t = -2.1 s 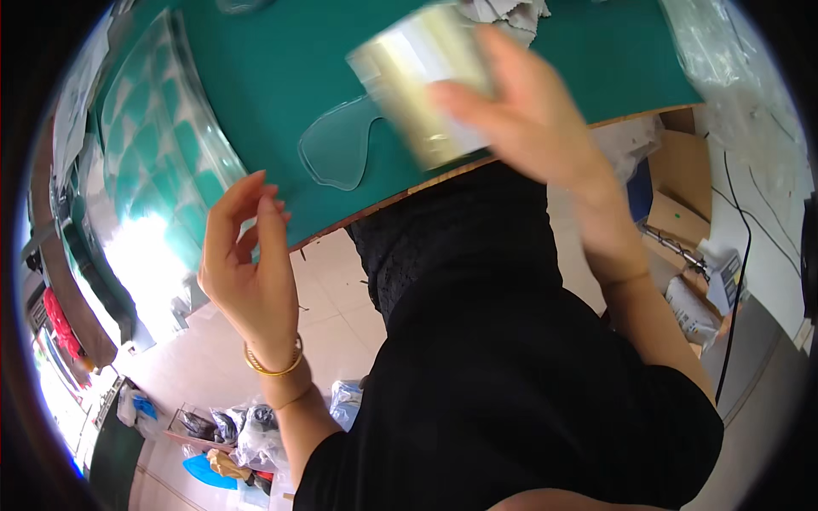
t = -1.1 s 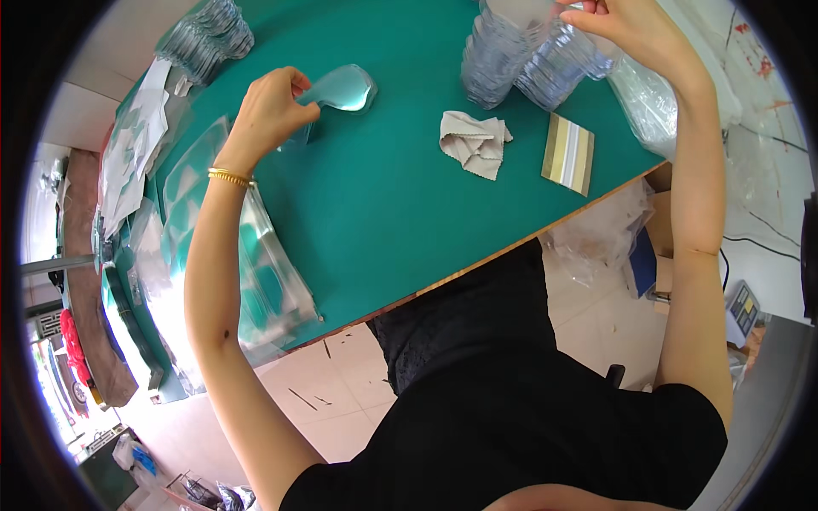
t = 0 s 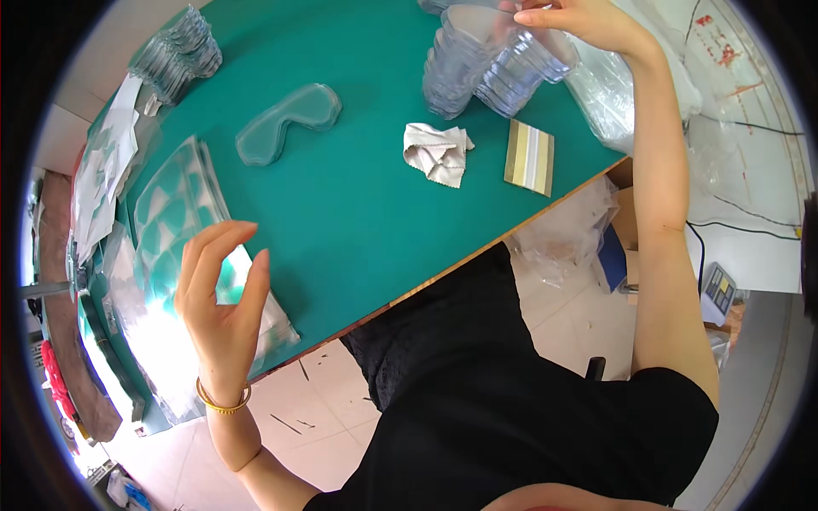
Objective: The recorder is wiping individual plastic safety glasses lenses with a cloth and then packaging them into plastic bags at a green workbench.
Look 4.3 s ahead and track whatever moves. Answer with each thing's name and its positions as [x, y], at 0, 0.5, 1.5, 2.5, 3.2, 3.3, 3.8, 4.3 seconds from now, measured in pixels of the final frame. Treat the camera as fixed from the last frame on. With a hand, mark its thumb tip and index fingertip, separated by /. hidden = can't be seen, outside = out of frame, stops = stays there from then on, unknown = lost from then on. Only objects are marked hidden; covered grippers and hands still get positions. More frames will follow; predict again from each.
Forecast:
light grey wiping cloth: [437, 152] [437, 152] [343, 254] hidden [477, 156] stops
clear goggle lens: [509, 28] [378, 225] [361, 259] [371, 235] stops
lens-shaped protective film: hidden hidden hidden hidden [178, 289] [188, 262] [243, 266] [355, 272]
clear plastic backing sheet: [192, 243] [192, 243] [192, 243] [192, 243] [195, 320] [203, 311] [204, 279] [204, 279]
left hand: [258, 259]/[251, 234] [294, 273]/[291, 255] [360, 293]/[321, 256] [159, 329]/[146, 326] [165, 304]/[162, 294] [167, 306]/[165, 296] [131, 313]/[128, 288] [321, 319]/[301, 309]
right hand: [521, 21]/[512, 12] [396, 219]/[371, 206] [363, 251]/[349, 247] [246, 220]/[235, 218] [154, 298]/[154, 288] [146, 264]/[146, 257] [133, 238]/[129, 238] [426, 244]/[405, 179]

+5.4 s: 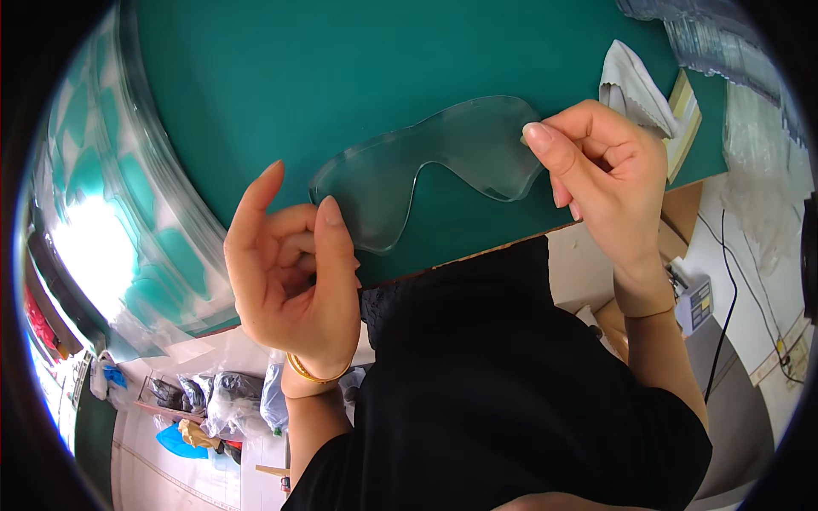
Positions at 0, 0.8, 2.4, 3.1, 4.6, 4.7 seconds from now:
gold and white squeegee card: [683, 124] [683, 124] [591, 153] [460, 118] [712, 179] [710, 169]
clear goggle lens: [426, 151] [426, 151] [420, 140] [393, 172] [463, 157] [455, 154]
lens-shaped protective film: [426, 153] [422, 153] [407, 130] [386, 162] [430, 132] [423, 131]
left hand: [330, 210]/[270, 167] [323, 209]/[255, 169] [312, 190]/[251, 154] [323, 191]/[261, 151] [365, 195]/[340, 124] [375, 188]/[359, 114]
right hand: [530, 132]/[536, 149] [522, 136]/[532, 150] [576, 165]/[616, 166] [462, 136]/[510, 124] [703, 174]/[688, 149] [704, 166]/[688, 147]

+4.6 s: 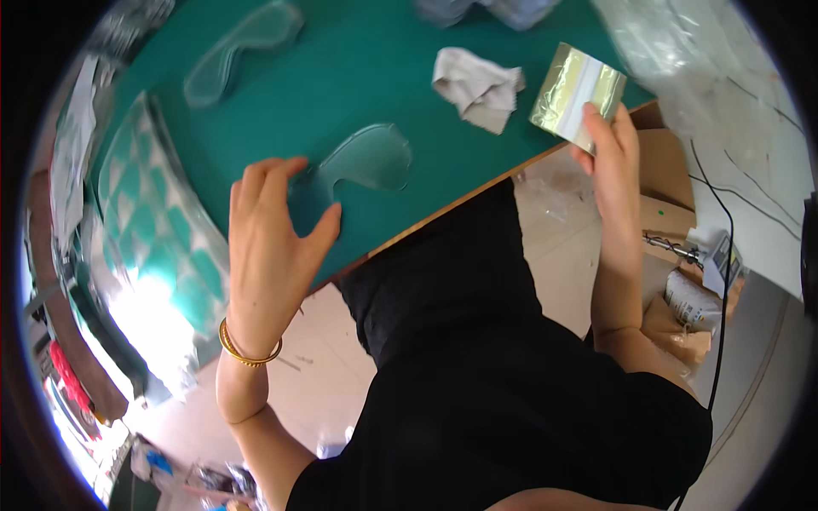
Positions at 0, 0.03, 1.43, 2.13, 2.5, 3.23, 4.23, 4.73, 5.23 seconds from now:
gold and white squeegee card: [578, 97] [580, 93] [554, 71] stops
light grey wiping cloth: [478, 88] [478, 88] hidden [317, 219] [425, 168] hidden hidden hidden [486, 84]
clear goggle lens: [343, 164] [341, 165] [221, 72] stops
clear goggle lens: hidden hidden [348, 179] [335, 213] [335, 191] [341, 185] stops
clear plastic backing sheet: [153, 224] [153, 224] [153, 224] [153, 224] [153, 224] [205, 210] [157, 292] hidden hidden
left hand: [315, 209]/[292, 170] [322, 206]/[301, 164] [278, 230]/[258, 200] [335, 249]/[294, 202] [333, 251]/[289, 207] [133, 255]/[120, 266] [106, 287]/[103, 280] [54, 303]/[50, 260] [334, 297]/[324, 284]
right hand: [578, 102]/[565, 94] [584, 97]/[571, 94] [410, 116]/[397, 82] [344, 206]/[325, 204] [447, 148]/[436, 136] [136, 189]/[115, 190] [77, 119]/[92, 115] [81, 242]/[68, 215] [447, 220]/[453, 177]

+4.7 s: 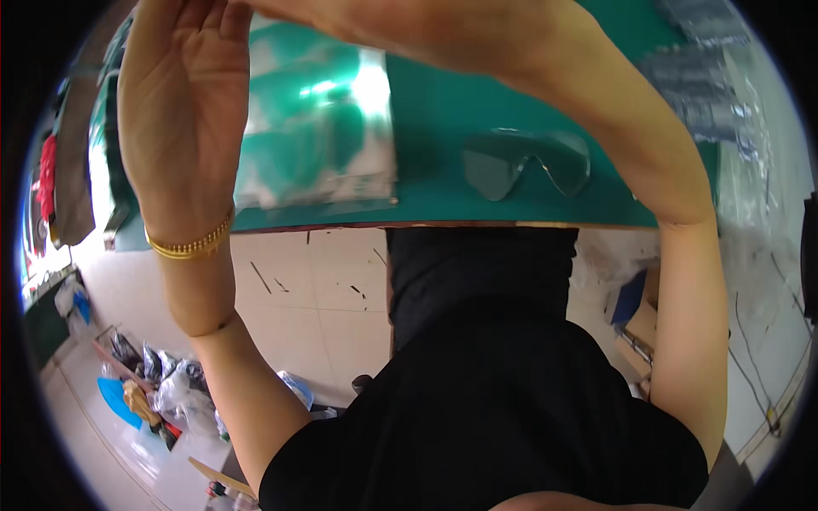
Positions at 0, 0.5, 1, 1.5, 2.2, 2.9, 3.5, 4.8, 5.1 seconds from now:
gold and white squeegee card: [673, 169] [673, 169] [673, 169] [673, 169] [673, 169] [673, 169] [689, 179] [515, 140] [516, 136]
clear goggle lens: [529, 151] [529, 151] [529, 151] [529, 151] [529, 151] [529, 151] [527, 149] [494, 161] [490, 161]
lens-shaped protective film: hidden [560, 224] [518, 156] [515, 156] [509, 164] [517, 159] [507, 153] [485, 163] [483, 163]
left hand: [151, 14]/outside [486, 234]/[489, 218] [449, 166]/[441, 135] [451, 160]/[435, 122] unknown
right hand: outside [605, 224]/[611, 199] [574, 170]/[576, 181] [571, 178]/[575, 191] [570, 178]/[574, 192] [566, 183]/[571, 190] [680, 176]/[702, 181] [528, 158]/[546, 153] [522, 153]/[542, 151]

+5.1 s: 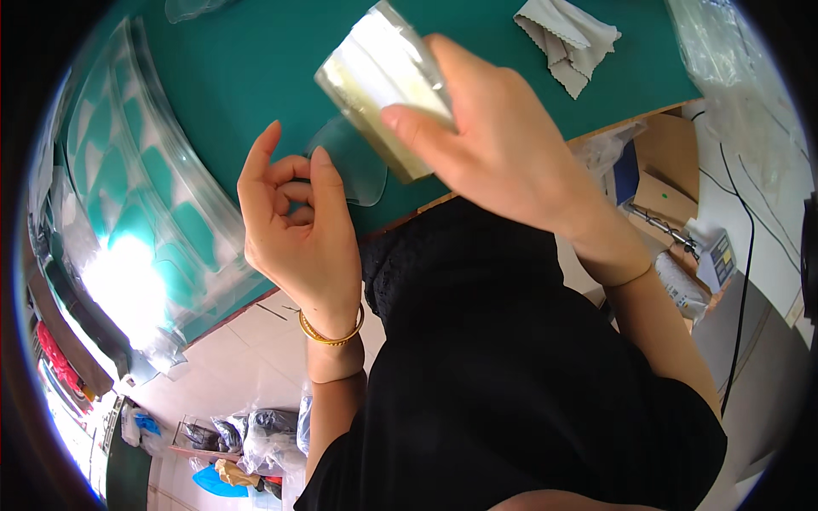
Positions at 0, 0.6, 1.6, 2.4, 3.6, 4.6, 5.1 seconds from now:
gold and white squeegee card: [386, 89] [335, 134] outside stops
light grey wiping cloth: [566, 41] [566, 41] [566, 41] [566, 41] [486, 108] [614, 48] [614, 48]
clear goggle lens: [355, 151] [407, 107] outside outside stops
clear goggle lens: hidden hidden hidden [374, 117] [364, 122] [313, 177] [274, 228]
lens-shaped protective film: [355, 151] [406, 107] outside hidden hidden hidden hidden
clear plastic backing sheet: [143, 198] [143, 198] [143, 198] [143, 198] [143, 198] [176, 178] [173, 191]
left hand: [320, 156]/[277, 131] [286, 189]/[255, 147] outside [331, 199]/[273, 135] [353, 212]/[294, 161] [154, 313]/[157, 298] [162, 318]/[182, 306]
right hand: [393, 116]/[426, 94] [349, 174]/[382, 140] unknown

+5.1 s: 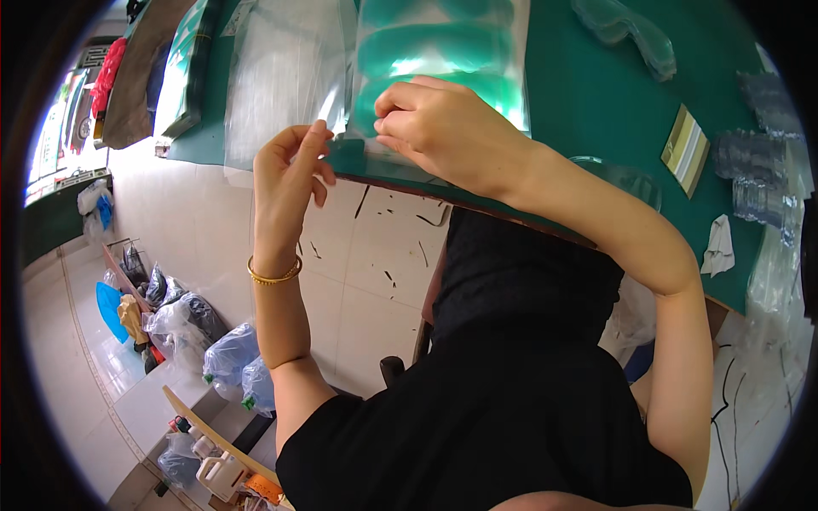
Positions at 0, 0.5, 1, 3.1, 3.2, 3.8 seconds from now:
lens-shaped protective film: hidden hidden [440, 67] [610, 187] stops
clear plastic backing sheet: [435, 70] [437, 70] [425, 104] [495, 63] stops
left hand: [327, 122]/[338, 138] [357, 129]/[367, 134] [348, 152]/[354, 155] [551, 188]/[546, 147] stops
right hand: [390, 144]/[391, 128] [378, 142]/[393, 112] [519, 19]/[515, 34] [656, 217]/[655, 229] stops

